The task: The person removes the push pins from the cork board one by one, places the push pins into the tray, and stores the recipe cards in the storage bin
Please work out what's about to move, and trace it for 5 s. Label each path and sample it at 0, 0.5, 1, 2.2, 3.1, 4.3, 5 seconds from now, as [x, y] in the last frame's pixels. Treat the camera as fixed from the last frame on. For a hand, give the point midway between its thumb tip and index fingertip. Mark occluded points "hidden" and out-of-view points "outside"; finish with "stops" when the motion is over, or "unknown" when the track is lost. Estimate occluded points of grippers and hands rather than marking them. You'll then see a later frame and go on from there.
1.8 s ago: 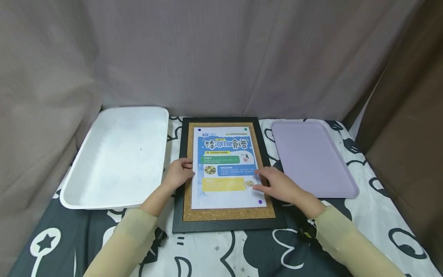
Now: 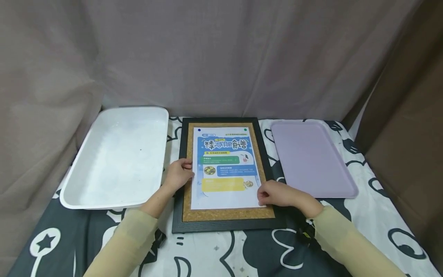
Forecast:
purple push pin: hidden [260, 197] [266, 179] [298, 151] [297, 160] stops
right hand: [267, 203] [267, 196] [275, 178] [305, 152] [305, 161] [293, 139] [257, 129]

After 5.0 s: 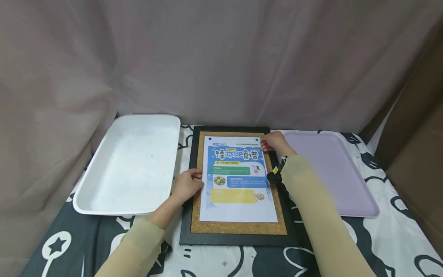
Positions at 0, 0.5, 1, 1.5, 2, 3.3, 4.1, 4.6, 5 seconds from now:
green push pin: [257, 139] hidden hidden hidden [254, 146] [280, 145] [303, 153] [312, 160] [314, 166]
right hand: [269, 139] [264, 140] [264, 141] [264, 141] [261, 144] [288, 143] [310, 151] [318, 158] [320, 165]

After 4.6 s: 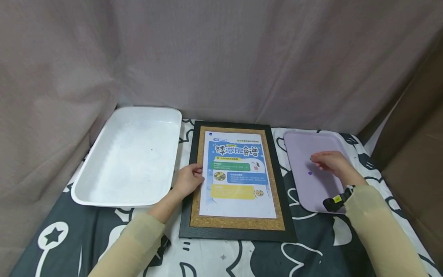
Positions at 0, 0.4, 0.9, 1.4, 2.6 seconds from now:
green push pin: [311, 159] [313, 165] [313, 169] [314, 169] hidden
right hand: [316, 158] [319, 164] [319, 169] [320, 168] [272, 128]

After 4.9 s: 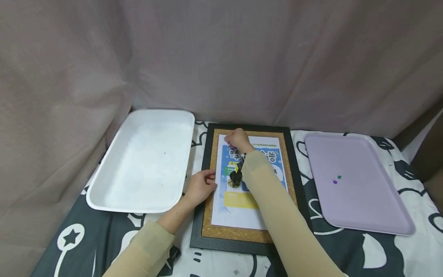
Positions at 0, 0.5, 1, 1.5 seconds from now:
blue push pin: [225, 139] [228, 140] [234, 136] [241, 137]
right hand: [234, 140] [235, 138] [242, 135] [249, 137]

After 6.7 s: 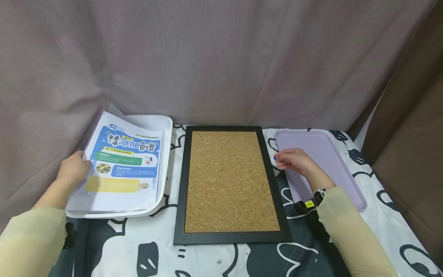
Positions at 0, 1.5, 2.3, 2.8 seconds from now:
blue push pin: [275, 157] [289, 164] [303, 177] hidden
right hand: [282, 157] [294, 164] [308, 176] unknown

